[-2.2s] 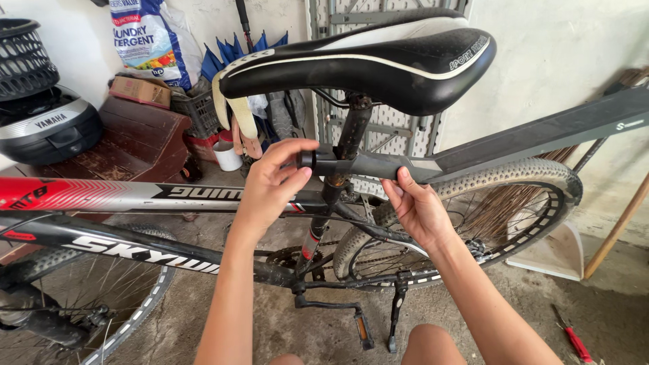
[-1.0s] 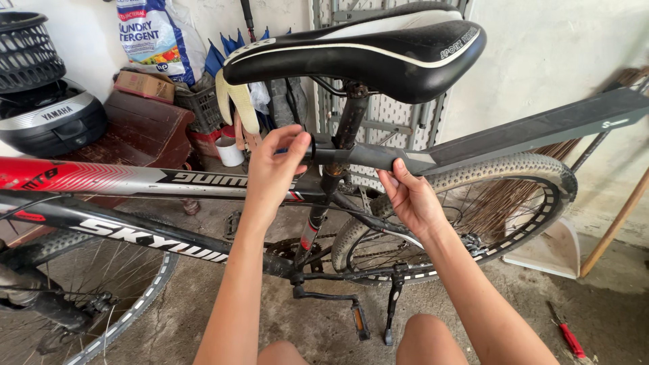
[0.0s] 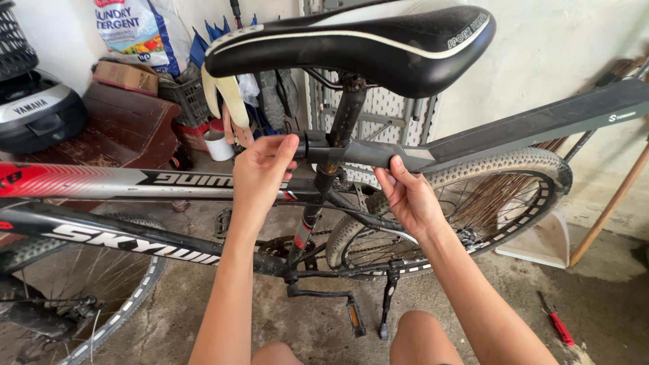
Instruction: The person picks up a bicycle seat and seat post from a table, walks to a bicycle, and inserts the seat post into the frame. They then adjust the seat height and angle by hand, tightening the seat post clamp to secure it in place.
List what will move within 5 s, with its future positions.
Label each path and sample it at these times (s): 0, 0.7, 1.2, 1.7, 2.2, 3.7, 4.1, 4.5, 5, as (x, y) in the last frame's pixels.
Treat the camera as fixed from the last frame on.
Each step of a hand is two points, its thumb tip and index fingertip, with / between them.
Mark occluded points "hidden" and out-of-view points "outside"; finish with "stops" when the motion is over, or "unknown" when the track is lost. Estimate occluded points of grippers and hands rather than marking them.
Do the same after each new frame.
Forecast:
dark gray rear bicycle fender: (492, 137) (492, 137) (492, 137) (491, 137) (490, 137) (478, 142) (487, 139) (481, 141) (479, 146)
left hand: (292, 140)/(293, 138) (305, 155)/(302, 127) (300, 152)/(301, 129) (302, 146)/(298, 131) (301, 142)/(298, 134) (308, 158)/(304, 129) (304, 157)/(300, 139) (311, 167)/(304, 140) (305, 160)/(302, 139)

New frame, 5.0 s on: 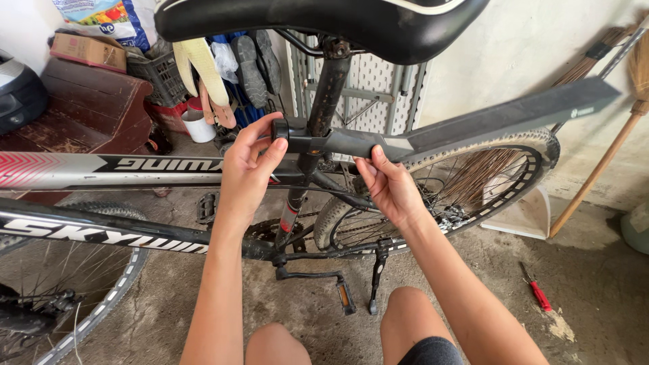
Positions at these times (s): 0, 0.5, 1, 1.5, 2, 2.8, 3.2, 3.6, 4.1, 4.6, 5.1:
dark gray rear bicycle fender: (464, 125) (474, 120) (473, 118) (475, 118) (469, 122) (476, 116) stops
left hand: (283, 141)/(280, 118) (285, 147)/(280, 115) (278, 132)/(278, 114) (278, 126)/(277, 113) (284, 142)/(282, 115) (283, 132)/(281, 132) (284, 147)/(281, 121) (290, 149)/(285, 119) (286, 138)/(284, 124) (290, 134)/(286, 127) (285, 133)/(282, 131)

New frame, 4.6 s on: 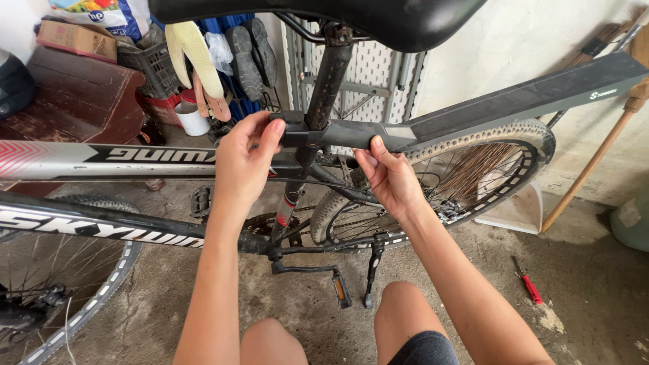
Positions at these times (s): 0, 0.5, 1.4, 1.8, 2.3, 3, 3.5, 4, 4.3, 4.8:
left hand: (282, 126)/(278, 119) (277, 124)/(274, 123) (284, 144)/(281, 109) (280, 132)/(275, 113) (282, 124)/(278, 119) (283, 127)/(275, 126) (279, 129)/(275, 115) (280, 146)/(277, 111) (275, 124)/(275, 129) (282, 142)/(279, 112)

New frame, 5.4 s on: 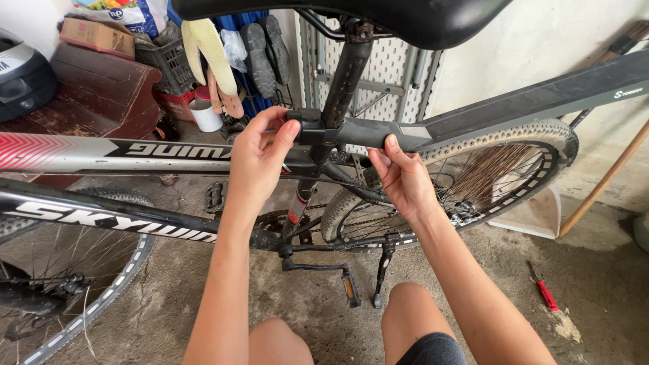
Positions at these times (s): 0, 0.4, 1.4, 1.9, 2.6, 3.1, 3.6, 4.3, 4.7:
left hand: (295, 124)/(293, 116) (294, 132)/(292, 108) (288, 113)/(285, 138) (299, 140)/(296, 114) (299, 128)/(297, 112) (294, 130)/(292, 107) (291, 107)/(283, 120) (294, 112)/(286, 121) (295, 120)/(290, 112)
right hand: (392, 137)/(382, 139) (393, 137)/(384, 139) (392, 138)/(381, 140) (393, 136)/(384, 140) (393, 136)/(383, 139) (392, 138)/(380, 142) (392, 138)/(383, 142) (417, 134)/(396, 125) (418, 134)/(396, 127)

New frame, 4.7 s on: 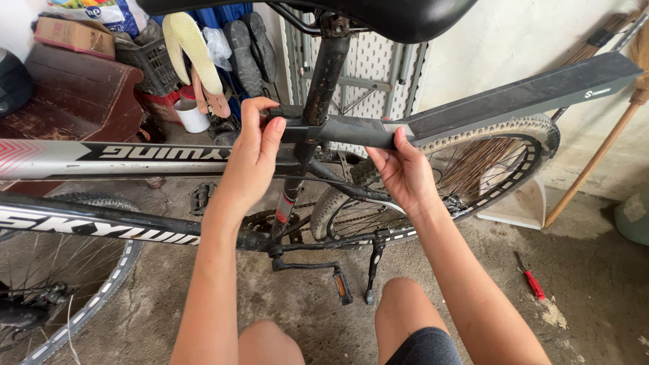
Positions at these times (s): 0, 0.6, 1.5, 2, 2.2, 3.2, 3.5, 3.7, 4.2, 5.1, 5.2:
dark gray rear bicycle fender: (469, 106) (470, 109) (467, 111) (470, 109) (469, 108) (458, 112) (455, 111) (460, 111) (467, 105) (465, 104) (452, 102)
left hand: (279, 117)/(274, 109) (270, 98)/(274, 131) (268, 89)/(267, 145) (262, 97)/(264, 138) (261, 100)/(271, 123) (299, 131)/(275, 103) (298, 133)/(274, 105) (273, 114)/(263, 106) (283, 121)/(272, 115) (288, 124)/(284, 115) (295, 126)/(285, 117)
right hand: (404, 128)/(383, 122) (406, 128)/(385, 122) (403, 130)/(382, 125) (404, 131)/(382, 125) (402, 129)/(381, 124) (481, 121)/(466, 130) (477, 120)/(463, 128) (475, 128)/(460, 130) (395, 135)/(372, 148) (346, 96)/(351, 103) (318, 88)/(315, 83)

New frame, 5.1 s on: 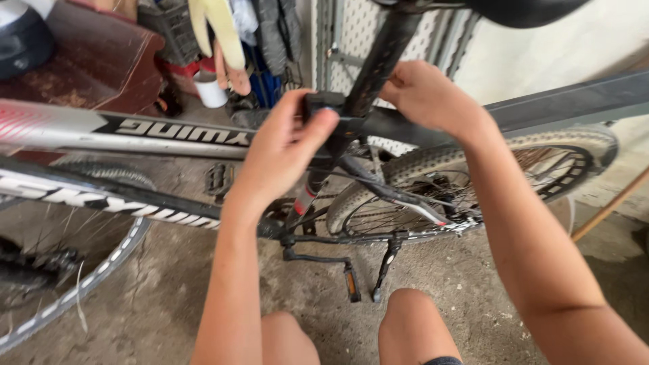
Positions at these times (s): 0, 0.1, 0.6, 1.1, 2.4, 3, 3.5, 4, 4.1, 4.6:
dark gray rear bicycle fender: (522, 114) (514, 112) outside outside (405, 145) (368, 167) (372, 179) (373, 158) (451, 77) hidden
black round fender clamp knob: (310, 108) (312, 106) (271, 99) hidden hidden hidden hidden hidden hidden hidden
left hand: (327, 114)/(322, 103) (334, 118)/(322, 105) (287, 110)/(301, 90) outside outside/(113, 23) outside/(113, 15) outside/(101, 11) outside/(96, 15) (82, 4)/(97, 23) outside/(114, 14)
right hand: (386, 88)/(389, 96) (359, 77)/(355, 70) (374, 70)/(364, 80) outside (290, 168)/(302, 183) (292, 167)/(309, 178) (294, 177)/(309, 185) (275, 159)/(291, 178) (271, 143)/(291, 171) (254, 198)/(311, 177)

